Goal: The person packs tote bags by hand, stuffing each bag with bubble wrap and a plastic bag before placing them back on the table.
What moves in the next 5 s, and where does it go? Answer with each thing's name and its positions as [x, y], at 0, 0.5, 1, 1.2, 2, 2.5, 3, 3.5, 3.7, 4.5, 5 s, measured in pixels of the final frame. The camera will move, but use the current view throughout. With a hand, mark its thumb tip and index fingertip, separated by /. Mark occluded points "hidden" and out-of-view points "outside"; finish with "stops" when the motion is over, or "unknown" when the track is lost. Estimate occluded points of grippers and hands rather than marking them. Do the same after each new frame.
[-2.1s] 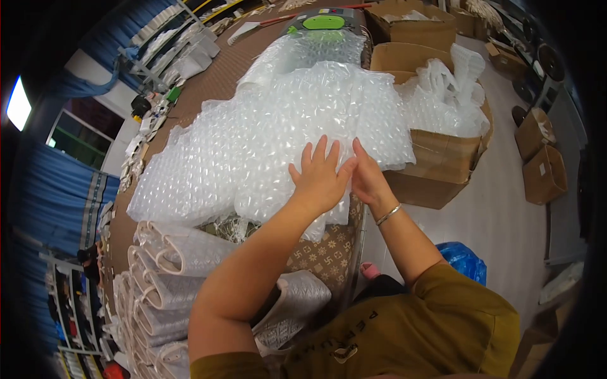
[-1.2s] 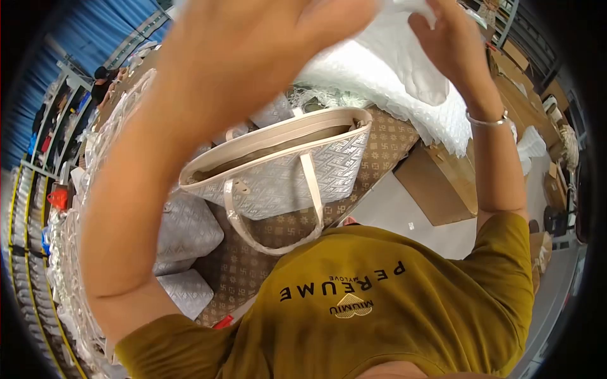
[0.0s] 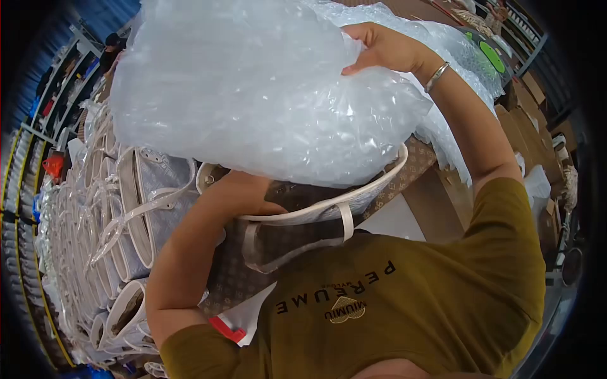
folded bubble wrap sheet: [266, 95] [241, 148] [252, 171] [266, 169] [302, 177] [296, 183] [309, 172] [309, 172] [309, 172] [301, 215] [314, 216]
silver tote bag with cream handles: [303, 199] [334, 201] [334, 201] [334, 201] [334, 201] [300, 193] [307, 187] [304, 207] [293, 228] [282, 215] [281, 222]
left hand: [282, 213]/[275, 178] [144, 179]/[130, 149] [180, 214]/[160, 163] [203, 207]/[202, 171] [220, 202]/[232, 148] [250, 204]/[253, 177] [250, 188]/[254, 173] [260, 181]/[262, 179] [259, 193]/[263, 181] [265, 238]/[263, 199] [266, 245]/[263, 215]
right hand: [349, 75]/[328, 56] [359, 112]/[333, 101] [354, 159]/[328, 138] [347, 159]/[326, 141] [357, 181]/[326, 138] [341, 178]/[324, 163] [338, 243]/[323, 233] [336, 276]/[326, 267] [314, 228]/[297, 189] [293, 204]/[297, 190] [287, 207]/[293, 211]

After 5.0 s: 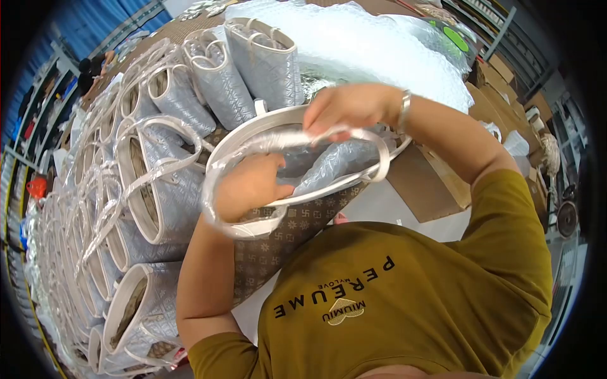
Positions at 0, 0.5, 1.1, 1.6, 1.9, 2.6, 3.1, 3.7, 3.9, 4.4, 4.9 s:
folded bubble wrap sheet: [327, 166] [318, 187] [295, 161] [321, 183] [318, 184] [317, 168] [298, 154] [304, 118] [304, 118] [303, 117] [303, 99]
silver tote bag with cream handles: [303, 161] [303, 171] [300, 169] [316, 182] [319, 164] [307, 160] [307, 162] [310, 142] [307, 139] [302, 140] [303, 126]
left hand: [288, 193]/[280, 168] [291, 203]/[280, 180] [277, 189]/[272, 186] [268, 205]/[265, 199] [276, 200]/[275, 189] [285, 174]/[271, 169] [271, 146]/[266, 143] [266, 118]/[258, 123] [263, 119]/[257, 123] [211, 141]/[190, 127] [198, 98]/[183, 90]
right hand: [317, 129]/[319, 139] [308, 184]/[313, 176] [298, 188]/[308, 188] [326, 124]/[328, 140] [282, 1]/[265, 8] [294, 162]/[290, 154] [291, 167]/[302, 175] [352, 97]/[357, 97] [349, 94]/[351, 97] [379, 129]/[364, 108] [376, 144]/[369, 125]

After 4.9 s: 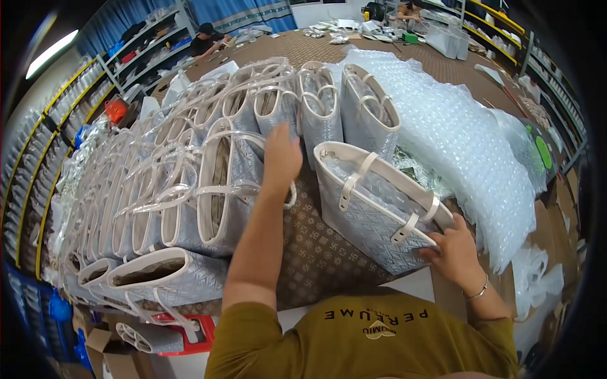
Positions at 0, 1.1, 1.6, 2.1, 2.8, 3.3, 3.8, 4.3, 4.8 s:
silver tote bag with cream handles: [375, 210] [301, 163] hidden hidden hidden hidden hidden hidden hidden
silver tote bag with cream handles: [276, 112] [159, 67] [138, 168] [369, 229] [389, 218] [372, 209] stops
long bubble wrap sheet: [451, 128] [451, 128] [451, 128] [451, 128] [451, 128] [480, 152] [501, 164] [514, 195] [511, 178]
left hand: [297, 141]/[287, 127] [108, 84]/[99, 87] [59, 261]/[50, 246] [296, 270]/[291, 260] [327, 181]/[330, 180] [368, 141]/[351, 142] [420, 71]/[401, 83] [448, 56]/[447, 48] [472, 174]/[476, 175]
right hand: [425, 256]/[427, 238] [317, 154]/[321, 153] [284, 106]/[279, 95] [450, 222]/[447, 207] [478, 168]/[473, 149] [472, 157]/[472, 159] [532, 215]/[531, 209] [517, 226]/[516, 222] [508, 202]/[515, 186]

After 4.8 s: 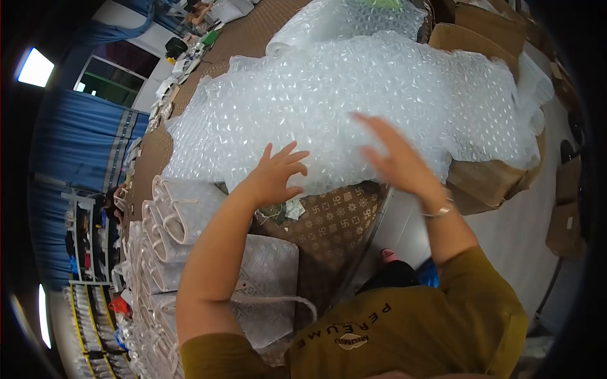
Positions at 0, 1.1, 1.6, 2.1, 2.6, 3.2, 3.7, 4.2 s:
long bubble wrap sheet: [346, 114] [388, 113] [414, 110] [365, 111] [357, 115] [398, 100] [368, 94] [250, 199]
left hand: [292, 180]/[298, 172] [316, 119]/[285, 96] [345, 106]/[319, 103] [359, 114]/[325, 97] [255, 136]/[237, 148] [416, 112]/[411, 94] [430, 179]/[436, 158] outside
right hand: [371, 152]/[361, 118] [421, 191]/[408, 196] [507, 125]/[505, 113] [382, 148]/[376, 125] [345, 116]/[346, 97] [462, 118]/[467, 118] [424, 123]/[413, 116] [245, 282]/[198, 251]

